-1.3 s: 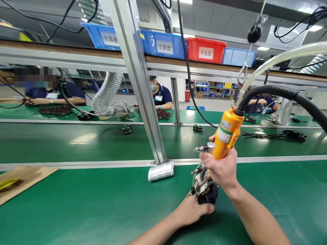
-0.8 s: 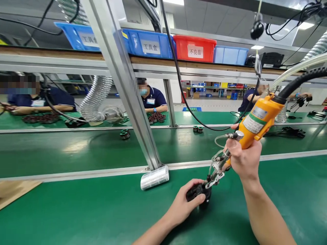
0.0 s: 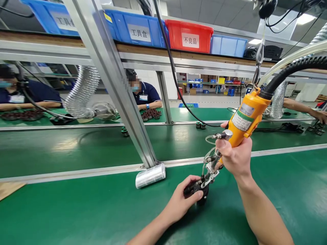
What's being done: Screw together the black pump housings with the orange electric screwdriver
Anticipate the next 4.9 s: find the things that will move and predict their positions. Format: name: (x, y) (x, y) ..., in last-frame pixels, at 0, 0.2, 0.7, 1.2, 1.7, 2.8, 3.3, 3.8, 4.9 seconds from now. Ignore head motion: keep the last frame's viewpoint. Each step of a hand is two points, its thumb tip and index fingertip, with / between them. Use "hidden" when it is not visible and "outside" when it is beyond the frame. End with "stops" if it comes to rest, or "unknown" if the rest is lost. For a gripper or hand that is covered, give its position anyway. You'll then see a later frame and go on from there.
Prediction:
orange electric screwdriver: (237, 133) (222, 135) (235, 133) (233, 135) (226, 137) (269, 144) hidden hidden (233, 131)
black pump housing: (197, 192) (198, 192) (198, 195) (200, 194) (200, 194) (237, 175) stops
black pump housing: hidden hidden hidden hidden hidden hidden hidden (159, 229) (195, 193)
left hand: (204, 192)/(202, 183) (204, 192)/(203, 182) (205, 207)/(201, 184) (208, 208)/(206, 182) (208, 208)/(207, 181) (211, 205)/(205, 176) outside (159, 227)/(168, 197) (196, 205)/(197, 183)
right hand: (211, 140)/(220, 130) (199, 145)/(212, 138) (213, 139)/(222, 131) (201, 152)/(213, 134) (196, 150)/(207, 129) (230, 149)/(245, 135) unknown

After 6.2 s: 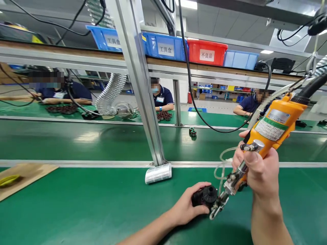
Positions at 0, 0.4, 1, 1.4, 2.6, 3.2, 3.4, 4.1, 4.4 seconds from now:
orange electric screwdriver: (262, 142) (236, 144) (218, 148) (302, 152) (297, 144) (246, 143) (245, 144) (236, 143) (276, 149)
black pump housing: (205, 198) (206, 200) (207, 202) (193, 184) (191, 173) stops
black pump housing: hidden hidden hidden hidden (116, 226) (206, 199) (204, 201) (200, 208) (202, 210)
left hand: (211, 214)/(211, 187) (212, 212)/(213, 190) (210, 213)/(213, 188) (199, 190)/(196, 171) (111, 233)/(123, 202) (199, 200)/(201, 191) (201, 200)/(202, 193) (203, 209)/(202, 194) (210, 221)/(206, 193)
right hand: (239, 151)/(241, 138) (208, 156)/(220, 141) (190, 163)/(205, 151) (279, 146)/(279, 137) (291, 143)/(277, 133) (222, 149)/(231, 138) (219, 151)/(229, 140) (214, 150)/(226, 140) (251, 158)/(246, 141)

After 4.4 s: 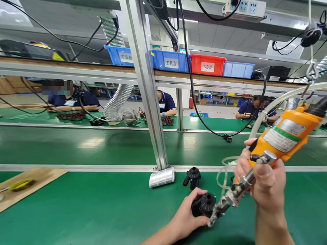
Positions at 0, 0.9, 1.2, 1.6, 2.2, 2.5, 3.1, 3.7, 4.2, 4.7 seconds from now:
orange electric screwdriver: (270, 150) (233, 150) (218, 154) (213, 155) (294, 148) (306, 153) (303, 154) (303, 158) (310, 155) (268, 146)
black pump housing: (204, 206) (204, 206) (202, 205) (205, 209) (188, 185) (183, 179) stops
left hand: (213, 225)/(208, 197) (212, 225)/(210, 194) (212, 223)/(214, 191) (211, 223)/(212, 192) (187, 189)/(183, 168) (202, 228)/(213, 216) (197, 210)/(200, 200) (166, 192)/(161, 204) unknown
right hand: (247, 158)/(244, 143) (210, 159)/(219, 145) (194, 167)/(208, 154) (187, 170)/(202, 156) (294, 149)/(277, 138) (319, 151)/(291, 138) outside/(291, 138) outside/(294, 140) outside/(294, 138) (242, 149)/(246, 141)

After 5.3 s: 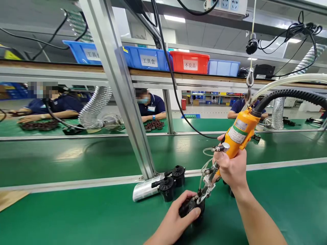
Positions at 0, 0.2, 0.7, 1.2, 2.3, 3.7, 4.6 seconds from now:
orange electric screwdriver: (233, 144) (222, 146) (217, 148) (234, 150) (251, 148) (276, 139) (237, 150)
black pump housing: (193, 210) (194, 209) (193, 209) (198, 213) (193, 202) hidden (189, 184)
left hand: (198, 210)/(198, 199) (199, 210)/(198, 199) (200, 214)/(197, 199) (207, 230)/(203, 200) (197, 210)/(194, 187) unknown
right hand: (211, 153)/(220, 142) (199, 155)/(211, 147) (194, 157)/(207, 149) (210, 160)/(219, 146) (228, 156)/(231, 142) (271, 142)/(253, 128) (233, 166)/(226, 149)

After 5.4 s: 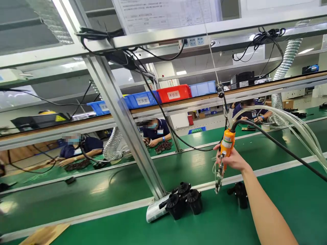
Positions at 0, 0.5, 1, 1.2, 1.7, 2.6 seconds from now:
orange electric screwdriver: (225, 151) (225, 149) (217, 154) (206, 161) (215, 158) (207, 169)
black pump housing: hidden (205, 222) (205, 223) (204, 221) (204, 223) (211, 229)
right hand: (218, 161)/(215, 150) (211, 151)/(218, 143) (198, 163)/(208, 152) (187, 174)/(201, 166) (196, 169)/(208, 158) (181, 188)/(195, 168)

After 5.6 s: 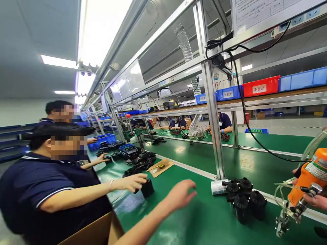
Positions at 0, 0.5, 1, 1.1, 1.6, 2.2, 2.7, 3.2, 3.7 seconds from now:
orange electric screwdriver: hidden (314, 172) outside outside outside (312, 179) outside outside (303, 183)
black pump housing: (147, 188) (175, 194) outside (279, 244) (280, 243) (281, 244) outside outside outside
left hand: (197, 196)/(197, 191) (186, 193)/(184, 192) outside/(280, 229) outside/(280, 230) outside/(288, 236) outside/(291, 244) outside/(291, 241) outside outside

